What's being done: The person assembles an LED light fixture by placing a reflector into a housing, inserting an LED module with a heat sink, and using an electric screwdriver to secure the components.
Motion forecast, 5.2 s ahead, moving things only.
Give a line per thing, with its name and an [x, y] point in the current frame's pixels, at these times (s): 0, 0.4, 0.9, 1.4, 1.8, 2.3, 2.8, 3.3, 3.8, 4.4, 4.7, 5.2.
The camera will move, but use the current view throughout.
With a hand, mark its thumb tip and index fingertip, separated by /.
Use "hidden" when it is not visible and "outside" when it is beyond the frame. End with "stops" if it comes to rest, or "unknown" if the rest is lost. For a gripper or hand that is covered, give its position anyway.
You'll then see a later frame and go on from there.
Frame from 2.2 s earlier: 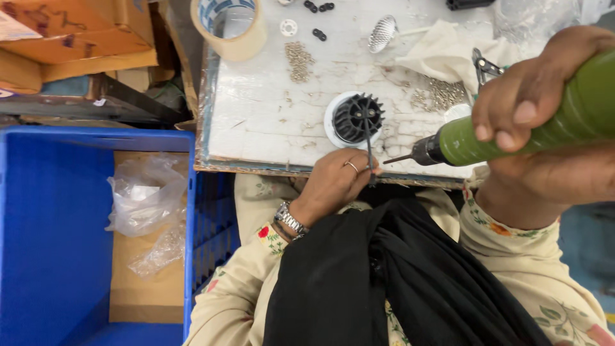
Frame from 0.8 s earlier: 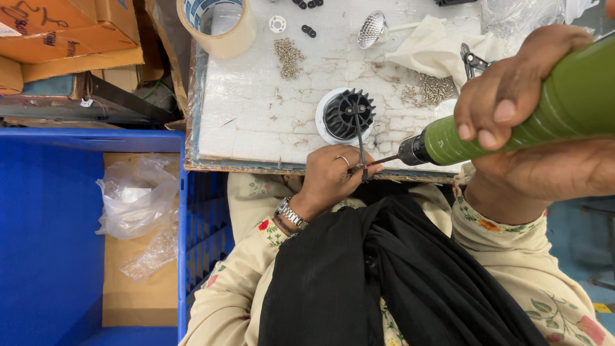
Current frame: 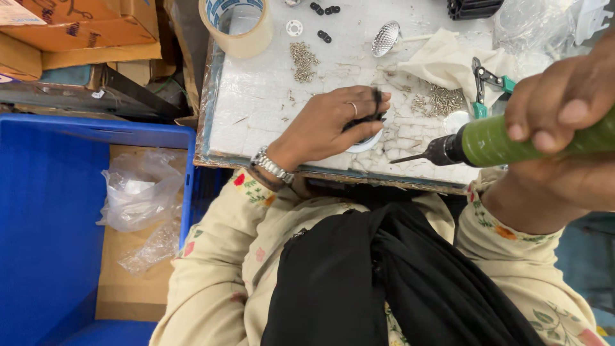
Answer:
green electric screwdriver: [519, 137] [510, 93] [507, 78] [503, 83] [511, 87] [537, 92] [601, 33] hidden hidden hidden hidden outside
light fixture with white trim and black fins: [361, 127] [366, 136] [364, 138] [363, 145] [364, 144] [366, 142] [368, 129] [389, 129] [393, 138] [486, 148] [385, 44] outside
left hand: [380, 131]/[385, 109] [380, 122]/[384, 111] [380, 123]/[385, 112] [378, 126]/[386, 112] [379, 129]/[388, 112] [380, 127]/[385, 113] [385, 140]/[385, 103] [352, 89]/[408, 97] [367, 115]/[399, 113] [511, 170]/[530, 115] [411, 61]/[409, 9] outside
right hand: [613, 130]/[572, 127] outside/[505, 56] [586, 158]/[492, 27] [521, 156]/[458, 58] [536, 175]/[467, 79] [595, 123]/[490, 50] outside [481, 122]/[572, 23] [375, 175]/[423, 110] [530, 152]/[531, 102] [465, 136]/[485, 89] [486, 158]/[504, 124]

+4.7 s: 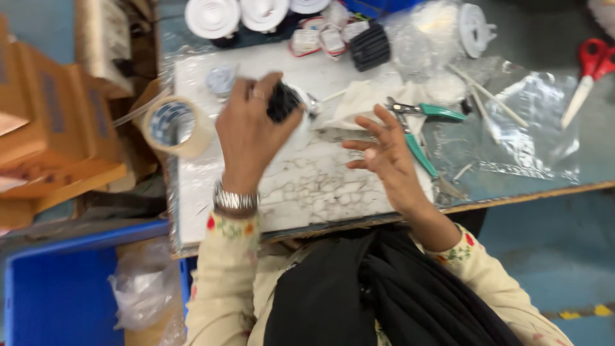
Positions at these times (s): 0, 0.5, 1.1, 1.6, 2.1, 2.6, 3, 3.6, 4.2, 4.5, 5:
light fixture with white trim and black fins: [285, 103] [275, 47] [267, 62] stops
black heat sink housing with LED: [369, 46] [369, 46] [369, 46] [360, 53] [382, 67] [391, 62] [351, 126] [310, 168] [299, 156] stops
silver faceted reflector: [297, 103] [297, 103] [297, 103] [297, 103] [297, 103] [307, 109] [230, 114] [274, 175] [287, 206] [325, 214] [343, 205]
clear round lens: [378, 155] [378, 155] [378, 155] [378, 155] [378, 155] [378, 155] [378, 155] [378, 155] [388, 161] [410, 151] [358, 186]
left hand: [303, 111]/[281, 78] [281, 65]/[286, 34] [244, 69]/[253, 43] [293, 113]/[303, 114] [318, 130]/[315, 88] [318, 126]/[313, 87] [256, 114]/[221, 81] [301, 195]/[285, 176] [302, 216]/[299, 199] [344, 204]/[345, 183] [351, 179]/[355, 195]
right hand: [368, 154]/[375, 111] [399, 165]/[404, 132] [446, 115]/[451, 94] [370, 77]/[352, 37] [372, 88]/[387, 44] [379, 82]/[397, 38] [340, 156]/[371, 91] [318, 188]/[316, 144] [376, 172]/[385, 147] [409, 148]/[412, 144] [384, 183]/[373, 183]

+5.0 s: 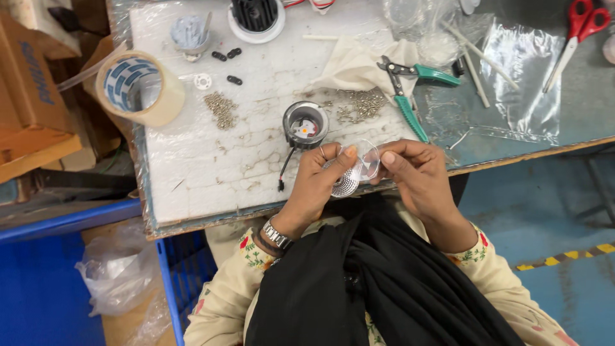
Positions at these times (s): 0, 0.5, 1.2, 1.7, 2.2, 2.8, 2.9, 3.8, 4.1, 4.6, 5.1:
silver faceted reflector: [344, 180] [341, 184] [340, 185] [345, 177] [334, 176] [335, 186] [336, 188] [336, 187] [340, 171] [344, 180] [228, 265]
clear round lens: [361, 160] [356, 170] [359, 170] [376, 167] [368, 167] [368, 179] [368, 181] [370, 181] [373, 177] [377, 176] [241, 258]
left hand: [353, 151]/[357, 169] [348, 155]/[352, 173] [351, 160]/[347, 177] [366, 166]/[364, 159] [355, 162]/[353, 165] [350, 164]/[355, 175] [351, 165]/[356, 175] [358, 169]/[356, 178] [367, 161]/[357, 155] [364, 174]/[360, 165] [228, 251]/[246, 247]
right hand: [388, 156]/[376, 156] [378, 169]/[371, 161] [380, 172]/[382, 161] [379, 170]/[398, 150] [377, 175]/[397, 154] [400, 168]/[384, 149] [390, 171]/[376, 151] [394, 168]/[375, 169] [389, 158]/[383, 169] [384, 168]/[376, 170] [278, 201]/[280, 198]

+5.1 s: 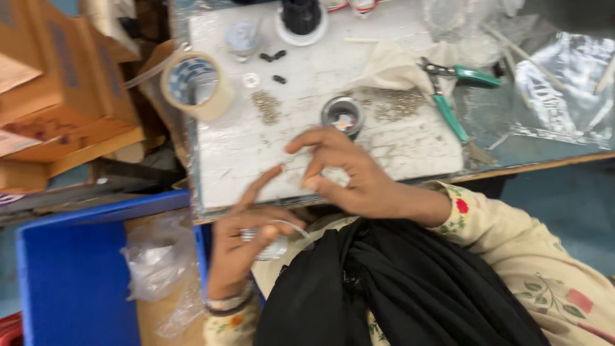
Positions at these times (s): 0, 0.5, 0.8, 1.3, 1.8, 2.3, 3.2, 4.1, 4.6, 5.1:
silver faceted reflector: [267, 242] [245, 214] [275, 209] [304, 188] [342, 181] [368, 191] [353, 177] [371, 167] [381, 172] [372, 155]
clear round lens: [286, 230] [228, 192] [261, 187] [284, 183] [333, 159] [359, 178] [335, 171] [389, 161] [396, 165] [437, 146]
thin clear protective film: hidden hidden [252, 174] [234, 186] [84, 190] hidden hidden hidden hidden hidden
left hand: [268, 230]/[282, 229] [229, 200]/[247, 197] [252, 196]/[270, 195] [268, 191]/[266, 184] [141, 187]/[143, 184] [218, 134]/[214, 132] [287, 212]/[287, 171] [372, 184]/[368, 142] [379, 192]/[382, 149] [365, 163]/[368, 126]
right hand: [314, 187]/[316, 185] [270, 222]/[265, 194] [274, 234]/[274, 186] [310, 198]/[291, 169] [342, 155]/[333, 161] [370, 170]/[355, 178] [348, 168]/[336, 170] [389, 167]/[397, 163] [396, 178]/[400, 155] [427, 165]/[458, 116]

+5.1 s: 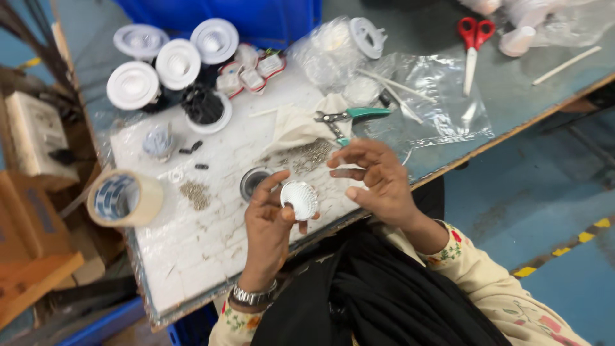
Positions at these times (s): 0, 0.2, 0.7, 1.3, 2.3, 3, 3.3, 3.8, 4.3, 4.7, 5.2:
silver faceted reflector: [299, 200] [301, 202] [310, 188] [315, 189] hidden [313, 189] [307, 184] [312, 191] [308, 200] [313, 201] [288, 220]
clear round lens: [348, 173] [341, 172] [339, 184] [317, 188] hidden [315, 184] [309, 179] hidden hidden hidden hidden
left hand: [291, 211]/[289, 175] [292, 212]/[296, 178] [295, 201]/[301, 169] [302, 193]/[308, 165] [323, 200]/[328, 178] [311, 190]/[310, 168] [306, 186]/[298, 164] [308, 198]/[309, 187] [307, 204]/[305, 197] [313, 205]/[307, 198] [297, 229]/[287, 203]
right hand: [348, 191]/[352, 144] [350, 188]/[360, 131] [348, 201]/[346, 172] [324, 207]/[327, 190] [330, 188]/[303, 182] [325, 183]/[301, 167] [317, 186]/[301, 162] [320, 194]/[291, 180] [316, 203]/[289, 188] [319, 199]/[294, 193] [307, 235]/[289, 211]

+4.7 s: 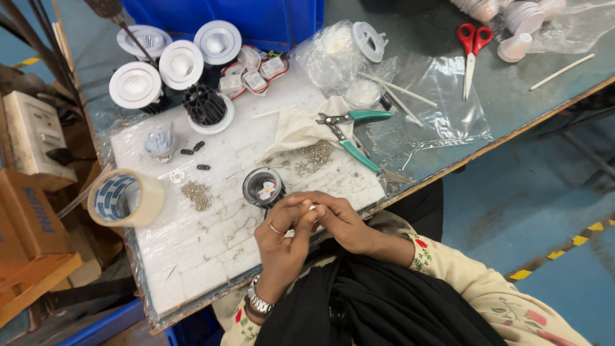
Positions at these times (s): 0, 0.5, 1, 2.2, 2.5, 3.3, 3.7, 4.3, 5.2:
black heat sink housing with LED: [263, 187] [263, 187] [256, 194] [287, 207] stops
silver faceted reflector: [311, 209] [285, 228] [311, 185] [286, 206] [286, 206] [284, 208] [286, 207] [285, 209] [295, 205]
clear round lens: hidden hidden [321, 180] [286, 205] [286, 205] [285, 207] [286, 206] [285, 208] [295, 205]
left hand: [311, 213]/[305, 205] [295, 237]/[285, 210] [280, 212]/[230, 170] [302, 221]/[275, 183] [302, 221]/[276, 183] [302, 221]/[275, 184] stops
right hand: [317, 207]/[292, 199] [304, 243]/[286, 218] [320, 198]/[314, 162] [298, 221]/[272, 197] [300, 221]/[270, 200] [300, 223]/[269, 199] [305, 218]/[270, 205] [302, 222]/[271, 202] [309, 217]/[302, 173]

